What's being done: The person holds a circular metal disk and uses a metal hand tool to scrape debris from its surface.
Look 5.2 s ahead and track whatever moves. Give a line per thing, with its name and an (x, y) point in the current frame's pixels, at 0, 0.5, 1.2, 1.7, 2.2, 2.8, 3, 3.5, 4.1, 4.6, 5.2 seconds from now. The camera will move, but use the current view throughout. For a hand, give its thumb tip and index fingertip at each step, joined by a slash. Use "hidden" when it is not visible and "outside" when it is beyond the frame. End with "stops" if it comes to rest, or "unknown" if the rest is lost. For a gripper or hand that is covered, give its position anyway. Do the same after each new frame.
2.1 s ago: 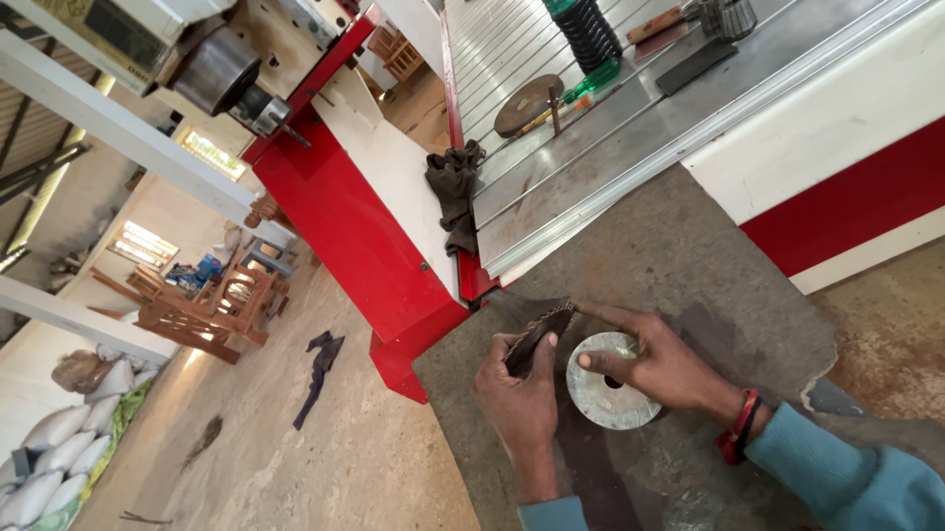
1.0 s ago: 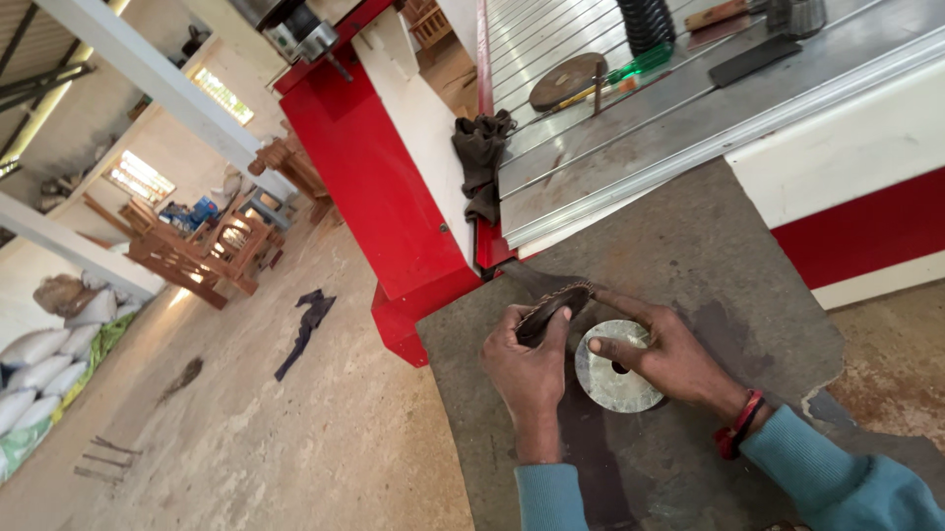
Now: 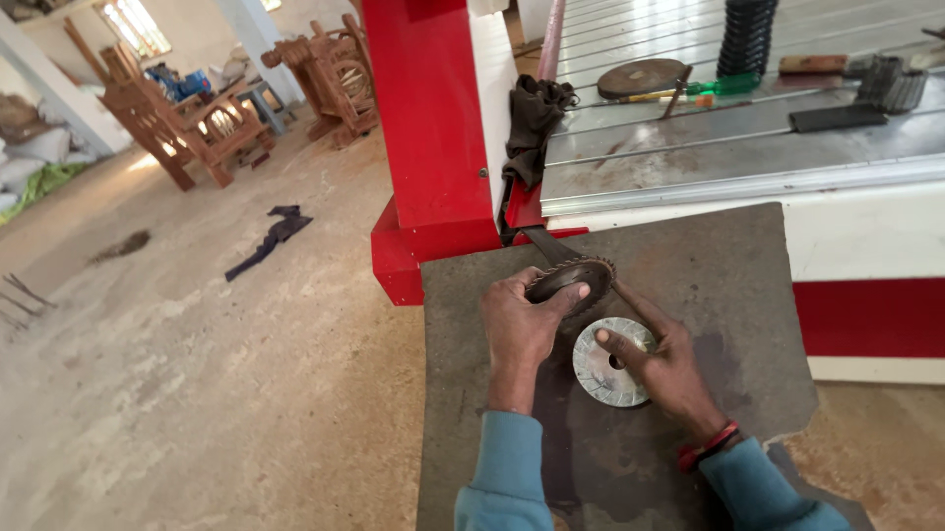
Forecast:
shiny silver grinding disc: (617, 361) (612, 367) (616, 358) (706, 316) (703, 312) (671, 259) (664, 268) (681, 274) (683, 283) (667, 280) (667, 285)
left hand: (586, 287)/(565, 281) (577, 295)/(564, 283) (579, 293)/(562, 276) (577, 289)/(560, 274) (576, 290)/(560, 277) (574, 295)/(558, 281) (575, 292)/(561, 281) (591, 294)/(569, 286) (585, 300)/(569, 301) stops
right hand: (600, 336)/(613, 283) (592, 341)/(605, 288) (600, 334)/(610, 280) (707, 284)/(709, 260) (702, 282)/(704, 260) (652, 234)/(662, 205) (643, 245)/(652, 215) (665, 249)/(677, 225) (668, 254)/(682, 234) (651, 254)/(667, 235) (650, 260)/(667, 239)

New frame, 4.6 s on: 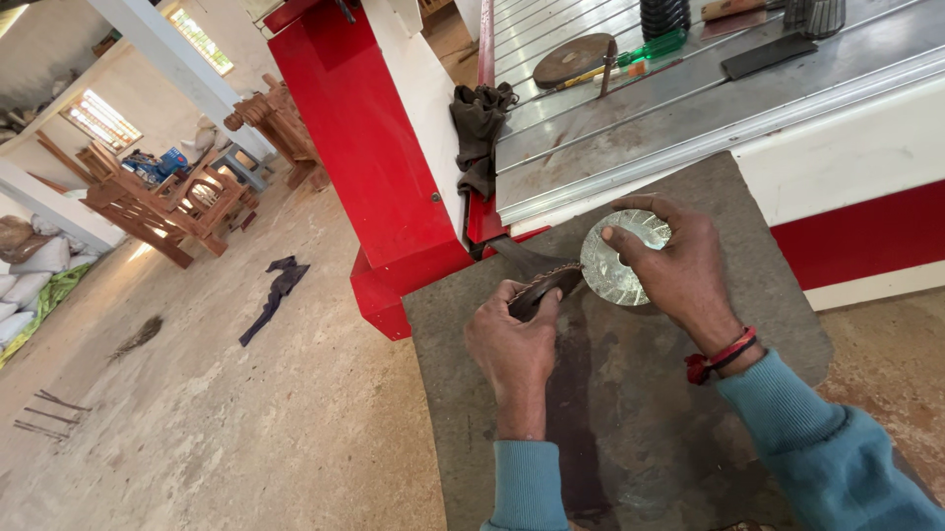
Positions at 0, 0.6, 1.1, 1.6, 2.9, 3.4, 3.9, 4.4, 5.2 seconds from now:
dark toothed circular saw blade: (545, 291) (547, 294) (582, 285) (547, 278) (542, 290) (544, 292) (547, 290) (548, 298) (547, 298)
shiny silver grinding disc: (629, 257) (630, 261) (676, 263) (637, 236) (623, 247) (613, 239) (623, 243) (615, 242) (640, 258)
left hand: (552, 293)/(542, 300) (553, 298)/(538, 298) (589, 293)/(546, 264) (553, 288)/(518, 264) (549, 292)/(535, 290) (552, 292)/(534, 295) (555, 292)/(537, 298) stops
right hand: (605, 235)/(619, 210) (606, 241)/(620, 214) (653, 236)/(670, 215) (615, 211)/(625, 186) (605, 215)/(627, 191) (599, 208)/(614, 188) (613, 211)/(634, 192) (603, 208)/(619, 191) (620, 230)/(637, 208)

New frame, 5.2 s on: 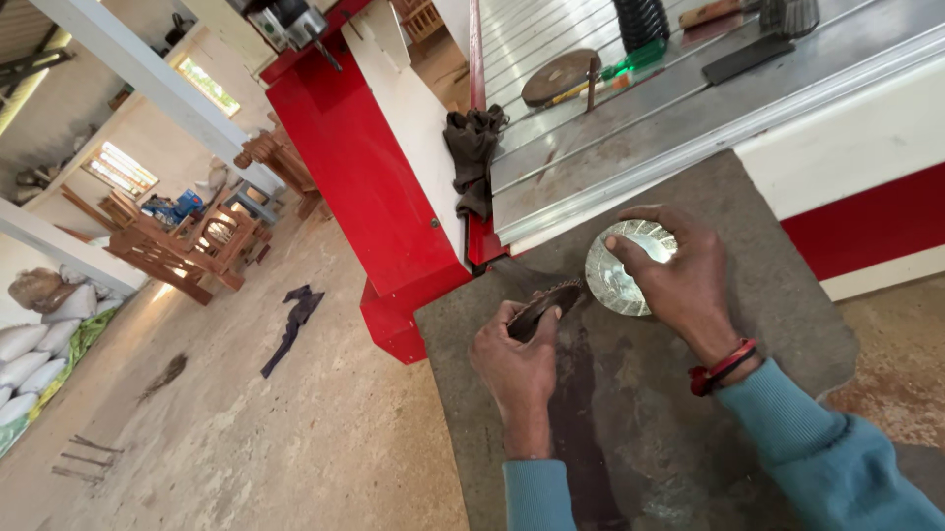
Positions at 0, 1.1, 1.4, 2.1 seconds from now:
shiny silver grinding disc: (632, 267) (614, 256) (612, 261) (615, 267)

